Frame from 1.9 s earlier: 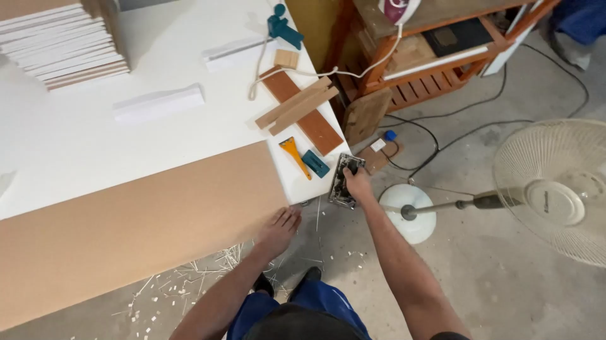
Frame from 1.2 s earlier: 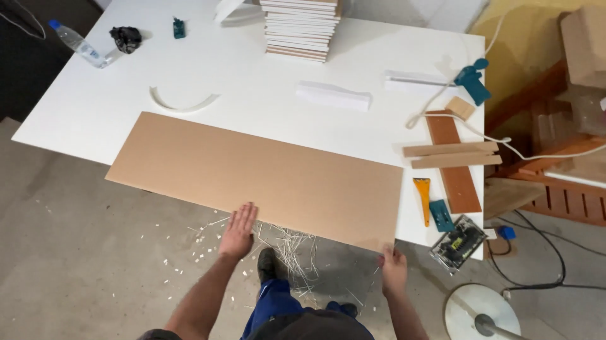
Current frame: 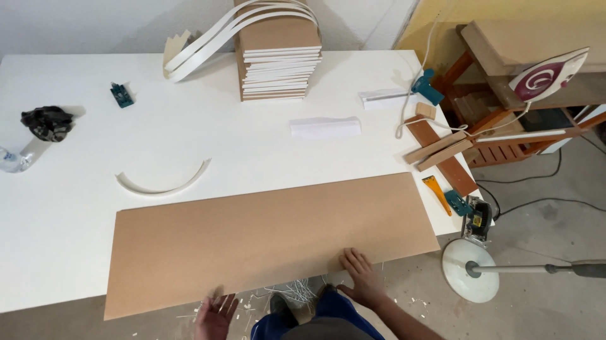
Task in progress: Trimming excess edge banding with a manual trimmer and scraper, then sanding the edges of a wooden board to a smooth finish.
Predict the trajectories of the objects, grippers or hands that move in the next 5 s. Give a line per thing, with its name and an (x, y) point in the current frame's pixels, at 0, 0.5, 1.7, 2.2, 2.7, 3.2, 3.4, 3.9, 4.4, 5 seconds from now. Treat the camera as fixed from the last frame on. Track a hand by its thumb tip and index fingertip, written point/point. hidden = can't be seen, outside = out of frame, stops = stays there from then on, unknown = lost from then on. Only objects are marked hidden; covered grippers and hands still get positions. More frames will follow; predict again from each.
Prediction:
long brown wooden board: (270, 241) (265, 247) (376, 193) (397, 225) (419, 257) (428, 223) (312, 256) (270, 246) (276, 238) (291, 235)
left hand: (207, 298)/(216, 288) (226, 284)/(226, 286) (333, 194)/(318, 175) outside/(456, 331) (431, 328)/(427, 316) (492, 286)/(427, 245) (420, 258)/(376, 232) (331, 216)/(307, 208) (324, 204)/(299, 201) (308, 217)/(299, 188)
right hand: (335, 287)/(339, 254) (338, 269)/(326, 260) outside unknown

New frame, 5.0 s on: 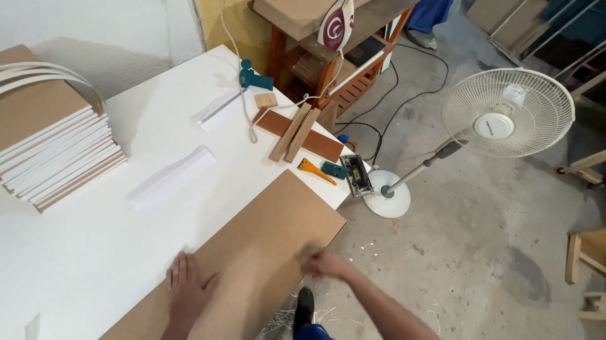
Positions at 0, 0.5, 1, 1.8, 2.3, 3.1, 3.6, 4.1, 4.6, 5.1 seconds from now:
long brown wooden board: (223, 288) (203, 300) stops
teal edge banding trimmer: (333, 170) (334, 166) (367, 242) outside outside outside outside outside outside outside
left hand: (217, 276)/(188, 254) (210, 282)/(181, 256) (210, 285)/(187, 262) outside outside outside outside outside outside outside
right hand: (305, 262)/(303, 267) (335, 171)/(335, 164) (366, 246)/(378, 218) outside outside outside outside outside outside outside

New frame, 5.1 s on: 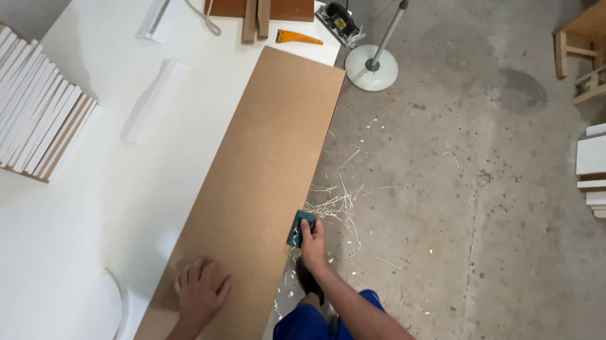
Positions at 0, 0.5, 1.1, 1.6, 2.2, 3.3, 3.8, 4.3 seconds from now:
teal edge banding trimmer: (300, 229) (306, 216) (344, 98) (390, 46) (435, 206) outside outside outside
left hand: (232, 276)/(216, 257) (286, 121)/(267, 102) (287, 129)/(266, 107) (286, 132)/(265, 110) (274, 159)/(258, 139) (229, 321)/(209, 288) stops
right hand: (305, 220)/(305, 217) (311, 207)/(311, 202) (347, 91)/(346, 94) (391, 43)/(395, 38) (438, 197)/(434, 200) outside outside outside

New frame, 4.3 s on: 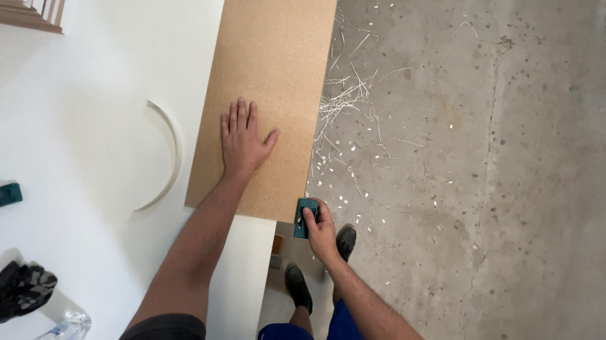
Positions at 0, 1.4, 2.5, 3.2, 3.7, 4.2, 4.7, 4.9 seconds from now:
teal edge banding trimmer: (305, 217) (326, 98) outside outside outside outside outside outside
thin curled strip of white edge banding: hidden (313, 133) (313, 133) (313, 133) (359, 10) outside outside outside
left hand: (277, 132)/(253, 105) outside outside outside outside outside outside outside
right hand: (304, 211)/(307, 201) (327, 88)/(329, 87) outside outside outside outside outside outside

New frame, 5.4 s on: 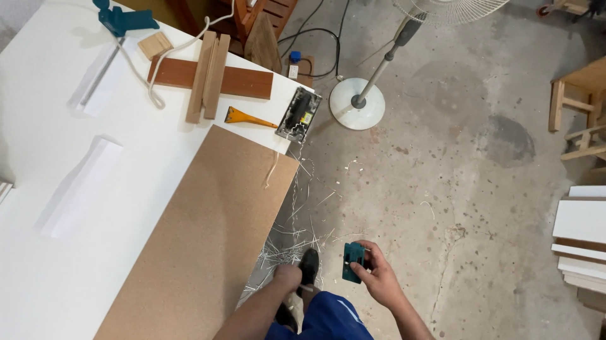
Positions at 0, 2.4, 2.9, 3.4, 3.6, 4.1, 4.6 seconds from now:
black hand sanding block: (299, 113) (336, 169) (297, 89) (289, 97) stops
teal edge banding trimmer: (353, 262) hidden hidden (372, 227) (331, 218) (265, 267) (264, 256)
left hand: (293, 283)/(294, 281) (336, 171)/(335, 169) (313, 101)/(316, 90) (308, 130)/(306, 117) (247, 182)/(243, 169) (236, 220)/(222, 200) (235, 221)/(221, 200)

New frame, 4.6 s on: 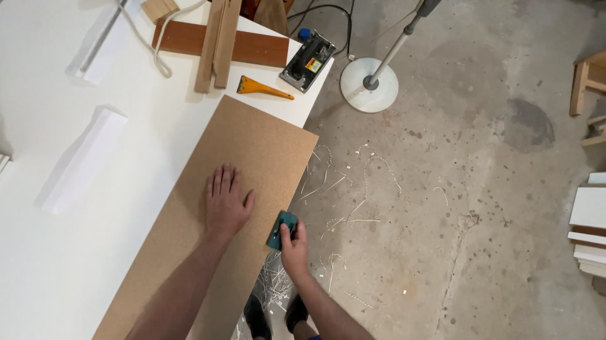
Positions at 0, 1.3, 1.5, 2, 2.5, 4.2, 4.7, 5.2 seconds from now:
teal edge banding trimmer: (281, 230) (316, 316) outside outside outside (328, 136) (273, 62) (261, 62)
left hand: (251, 193)/(236, 171) (229, 245)/(219, 224) outside/(176, 323) outside outside unknown
right hand: (282, 228)/(289, 217) (317, 313)/(318, 300) outside outside outside (330, 128)/(338, 126) (275, 68)/(274, 54) (276, 87)/(272, 80)

